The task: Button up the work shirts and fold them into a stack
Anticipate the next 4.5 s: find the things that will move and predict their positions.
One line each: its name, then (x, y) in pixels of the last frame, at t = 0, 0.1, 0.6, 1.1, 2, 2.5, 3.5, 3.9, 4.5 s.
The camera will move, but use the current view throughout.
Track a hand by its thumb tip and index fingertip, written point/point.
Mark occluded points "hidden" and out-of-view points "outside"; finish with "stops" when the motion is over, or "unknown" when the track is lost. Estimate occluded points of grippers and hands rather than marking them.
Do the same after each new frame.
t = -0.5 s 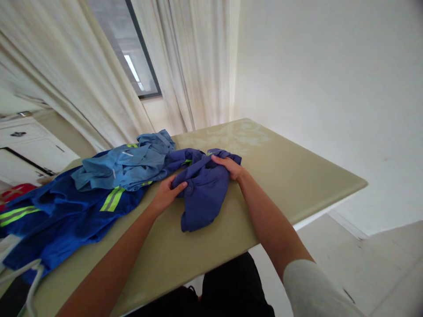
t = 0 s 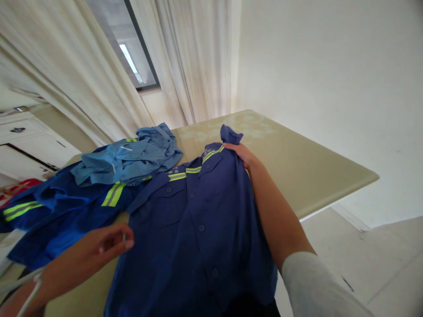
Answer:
navy short-sleeved work shirt with reflective chest stripe: (198, 220) (195, 223) (196, 207) (199, 208) (199, 201) (200, 198) (190, 205) (194, 201) (189, 204)
left hand: (135, 244)/(132, 244) (152, 203)/(156, 199) (156, 158)/(150, 146) (142, 168)/(140, 163) (157, 172)/(152, 160) (183, 194)/(182, 180) (161, 208)/(162, 198) (122, 181)/(117, 177) (148, 195)/(147, 183)
right hand: (222, 146)/(222, 147) (218, 156)/(218, 151) (231, 136)/(231, 129) (239, 145)/(238, 141) (202, 162)/(207, 151) (206, 148)/(207, 143) (223, 194)/(223, 181) (203, 179)/(203, 168) (213, 169)/(210, 159)

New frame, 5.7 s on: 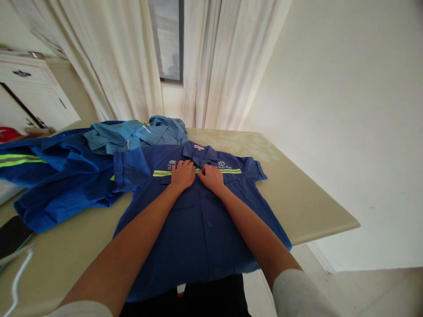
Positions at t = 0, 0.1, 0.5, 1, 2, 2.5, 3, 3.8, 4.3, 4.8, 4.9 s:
navy short-sleeved work shirt with reflective chest stripe: (200, 207) (199, 204) (200, 203) (200, 203) (195, 190) (195, 192) (203, 202) stops
left hand: (194, 166)/(195, 163) (197, 164)/(196, 162) (194, 157)/(196, 155) (196, 171)/(198, 167) unknown
right hand: (199, 169)/(202, 171) (200, 168)/(203, 170) (199, 178)/(200, 175) (206, 175)/(205, 176) (206, 179)/(205, 176) stops

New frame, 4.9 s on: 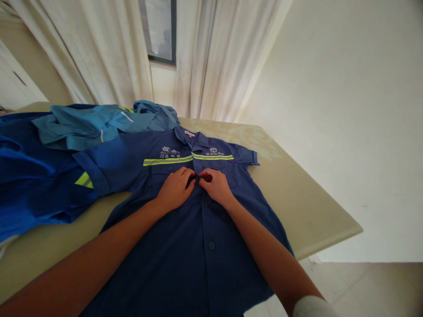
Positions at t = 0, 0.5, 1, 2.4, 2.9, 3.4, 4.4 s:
navy short-sleeved work shirt with reflective chest stripe: (198, 211) (198, 210) (198, 211) (195, 201) (196, 199) (193, 194) (199, 210)

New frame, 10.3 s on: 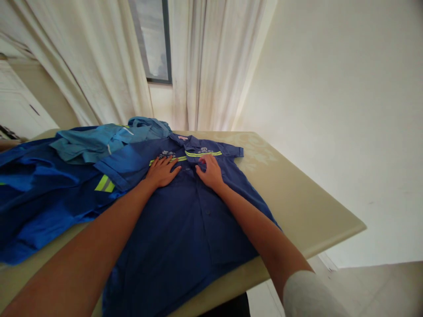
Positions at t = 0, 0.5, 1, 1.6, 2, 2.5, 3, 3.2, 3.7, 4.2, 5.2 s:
left hand: (180, 167)/(178, 159) (186, 174)/(190, 173) (200, 186)/(199, 188) (201, 188)/(201, 191) (200, 188)/(198, 191) (199, 189)/(199, 189) (198, 188)/(200, 189) (198, 188)/(201, 188) (198, 188)/(199, 187) (199, 186)/(199, 187) (202, 187)/(200, 186)
right hand: (199, 166)/(199, 160) (205, 190)/(204, 188) (205, 186)/(202, 189) (203, 190)/(206, 192) (205, 189)/(204, 190) (207, 187)/(206, 188) (204, 188)/(204, 190) (204, 188)/(205, 189) (205, 188)/(204, 190) (202, 189)/(204, 192) (203, 193)/(205, 192)

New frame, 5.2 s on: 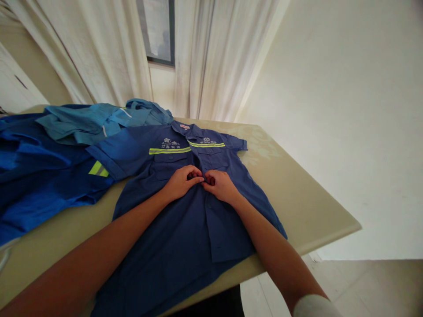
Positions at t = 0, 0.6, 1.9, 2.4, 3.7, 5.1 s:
left hand: (204, 178)/(201, 178) (203, 176)/(200, 178) (205, 193)/(208, 194) (208, 197)/(208, 202) (210, 202)/(209, 207) (205, 208)/(215, 204)
right hand: (204, 184)/(206, 184) (204, 185)/(207, 184) (211, 205)/(209, 206) (213, 208)/(209, 208) (215, 208)/(213, 210) (224, 206)/(222, 210)

